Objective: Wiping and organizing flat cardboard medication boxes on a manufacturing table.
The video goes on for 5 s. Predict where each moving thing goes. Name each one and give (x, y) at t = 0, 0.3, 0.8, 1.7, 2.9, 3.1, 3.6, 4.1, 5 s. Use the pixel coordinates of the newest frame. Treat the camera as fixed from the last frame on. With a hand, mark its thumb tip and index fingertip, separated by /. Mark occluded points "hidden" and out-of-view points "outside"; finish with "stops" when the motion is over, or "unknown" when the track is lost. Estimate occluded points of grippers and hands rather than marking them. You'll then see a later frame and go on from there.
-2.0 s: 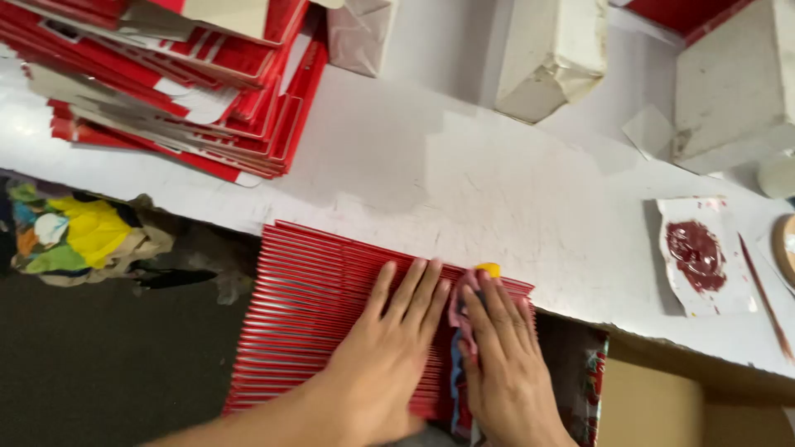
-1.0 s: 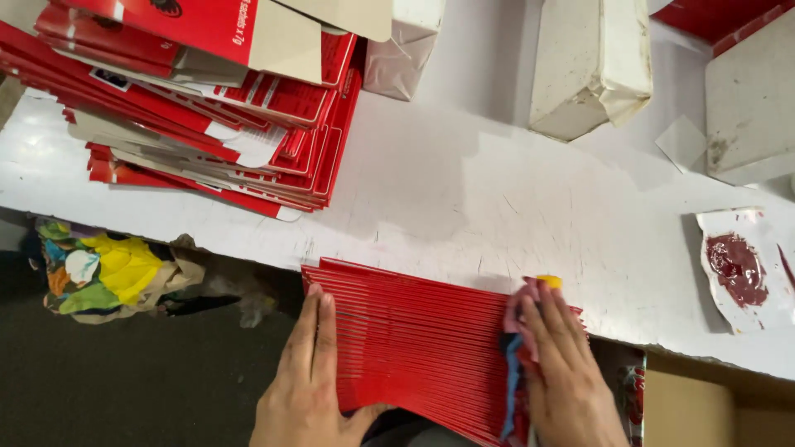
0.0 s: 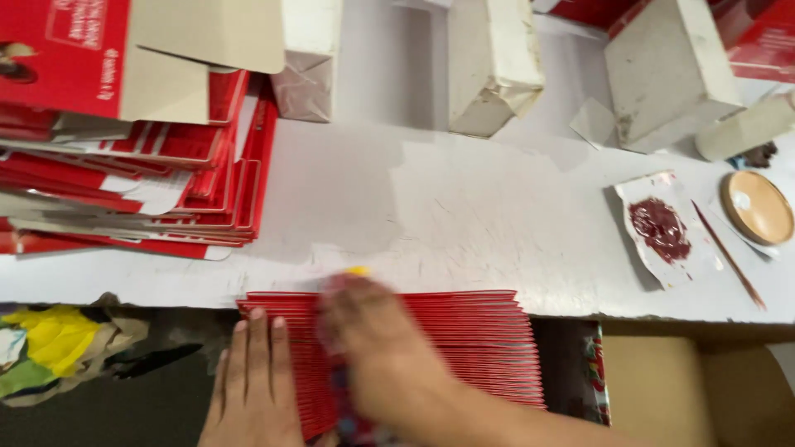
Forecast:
bundle of flat red cartons: (429, 354) (377, 365) (380, 369) (356, 381) (327, 429) (322, 432) (309, 421) (282, 435) (291, 419)
multicolored cloth rag: (342, 354) (403, 365) (509, 377) (580, 352) (388, 337) (380, 362) (384, 363) (330, 382) (329, 349)
left hand: (342, 409)/(270, 323) (341, 422)/(272, 327) (442, 444)/(454, 318) outside/(275, 318) outside/(306, 349) outside/(303, 349) outside/(277, 322) outside/(263, 345) (225, 436)/(291, 340)
right hand: (357, 354)/(333, 309) (434, 392)/(411, 340) (527, 366)/(517, 311) (656, 311)/(609, 274) (367, 280)/(339, 281) (337, 339)/(328, 344) (338, 305)/(318, 338) (263, 384)/(247, 382) (288, 339)/(277, 347)

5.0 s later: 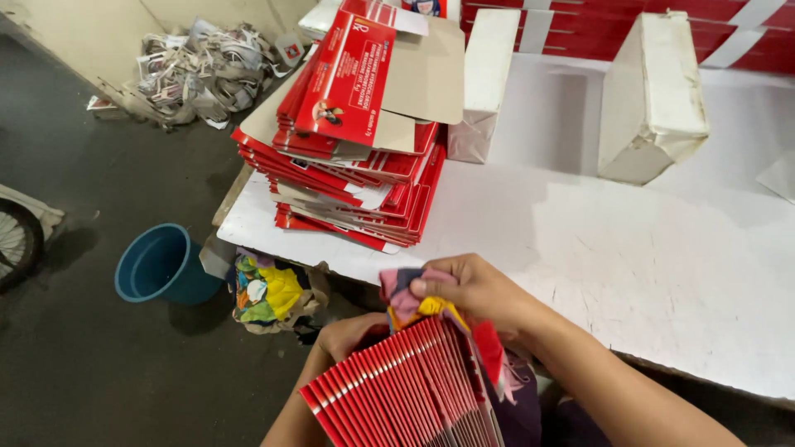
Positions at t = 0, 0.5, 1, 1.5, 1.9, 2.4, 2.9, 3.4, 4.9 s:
bundle of flat red cartons: (404, 391) (394, 402) (400, 384) (412, 385) (419, 388) (380, 371) (401, 392) (416, 388) (446, 390)
multicolored cloth rag: (441, 310) (439, 348) (471, 311) (447, 296) (433, 323) (476, 297) (441, 351) (429, 300) (354, 319)
left hand: (358, 383)/(413, 331) (356, 396)/(407, 329) (369, 383)/(418, 315) (387, 385)/(437, 322) (396, 350)/(415, 324) (397, 350)/(448, 306) (397, 338)/(415, 325) (381, 375)/(416, 337) (377, 294)/(383, 305)
right hand: (415, 293)/(407, 302) (412, 337)/(398, 327) (450, 252)/(428, 270) (449, 244)/(423, 259) (412, 315)/(430, 312) (479, 259)/(455, 267) (429, 337)/(399, 304) (411, 283)/(402, 275) (341, 298)/(358, 311)

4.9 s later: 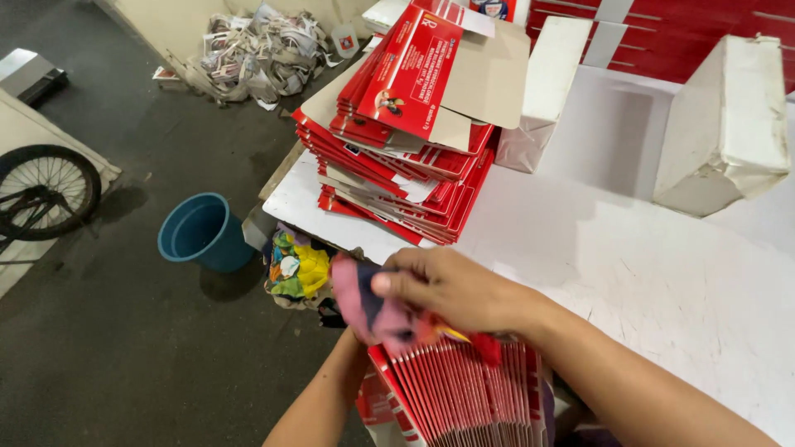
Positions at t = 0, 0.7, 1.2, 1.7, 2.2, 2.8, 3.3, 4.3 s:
bundle of flat red cartons: (460, 397) (474, 402) (469, 403) (467, 398) (476, 404) (464, 402) (475, 393) (469, 413)
multicolored cloth rag: (391, 313) (421, 354) (428, 334) (469, 327) (501, 363) (504, 364) (429, 308) (456, 331)
left hand: (401, 292)/(405, 303) (416, 292)/(421, 298) (427, 315)/(439, 307) (436, 354)/(464, 325) (411, 374)/(483, 324) (417, 347)/(480, 322) (410, 358)/(463, 324) (432, 314)/(452, 302)
right hand: (382, 290)/(395, 306) (404, 343)/(410, 331) (406, 318)/(416, 317) (450, 322)/(455, 321) (428, 358)/(436, 304) (439, 349)/(479, 314) (453, 247)/(464, 244) (451, 290)/(446, 307)

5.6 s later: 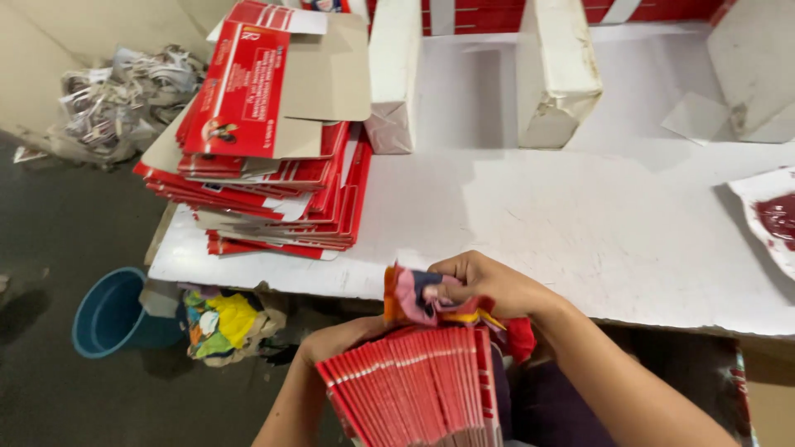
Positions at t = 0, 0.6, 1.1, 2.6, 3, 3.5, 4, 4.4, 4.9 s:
bundle of flat red cartons: (416, 391) (395, 394) (370, 403) (385, 409) (410, 402) (417, 395) (416, 399) (396, 404) (396, 399)
multicolored cloth rag: (441, 308) (479, 337) (454, 355) (438, 359) (432, 331) (422, 327) (399, 324) (452, 357) (484, 309)
left hand: (385, 364)/(420, 324) (362, 366)/(407, 323) (354, 340)/(384, 329) (369, 337)/(388, 336) (361, 379)/(397, 334) (338, 406)/(400, 341) (332, 407)/(391, 331) (348, 380)/(406, 331) (356, 363)/(407, 325)
right hand: (428, 300)/(424, 304) (445, 304)/(440, 325) (433, 338)/(422, 331) (416, 347)/(407, 331) (405, 304)/(392, 309) (392, 318)/(400, 329) (374, 321)/(384, 326) (429, 325)/(415, 320) (487, 270)/(473, 284)

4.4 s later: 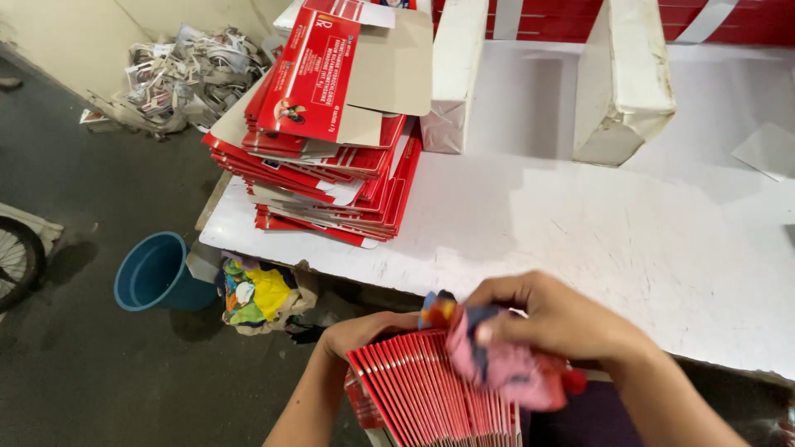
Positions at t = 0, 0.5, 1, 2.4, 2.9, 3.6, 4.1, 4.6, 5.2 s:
bundle of flat red cartons: (429, 395) (431, 390) (431, 396) (437, 393) (433, 394) (443, 407) (452, 428) (372, 404) (365, 404)
multicolored cloth rag: (497, 358) (527, 316) (521, 366) (514, 343) (524, 366) (464, 331) (437, 340) (449, 369) (446, 378)
left hand: (388, 363)/(444, 327) (397, 348)/(447, 320) (405, 342)/(450, 322) (401, 339)/(452, 325) (418, 347)/(456, 318) (415, 344)/(436, 332) (395, 356)/(430, 332) (379, 369)/(430, 331) (383, 378)/(452, 328)
right hand: (477, 322)/(462, 315) (536, 278)/(518, 290) (496, 331)/(496, 338) (495, 321)/(491, 330) (496, 330)/(479, 320) (449, 317)/(444, 314) (417, 319)/(414, 321) (445, 416)/(423, 367) (432, 434)/(426, 404)

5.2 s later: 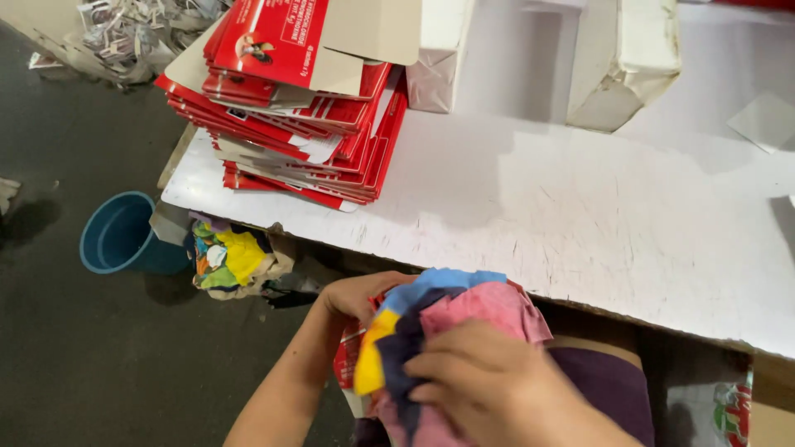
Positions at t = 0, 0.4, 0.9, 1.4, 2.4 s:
bundle of flat red cartons: (353, 366) (381, 349) (411, 361) (421, 351) (434, 375)
multicolored cloth rag: (441, 341) (467, 344) (496, 368) (495, 376) (440, 299)
left hand: (373, 341)/(444, 292) (352, 351)/(449, 295) (356, 355)/(443, 296) (404, 304)/(446, 286) (381, 339)/(436, 284)
right hand: (424, 398)/(419, 368) (446, 395)/(445, 369) (486, 415)/(488, 399) (501, 388)/(507, 375) (431, 257)/(423, 251)

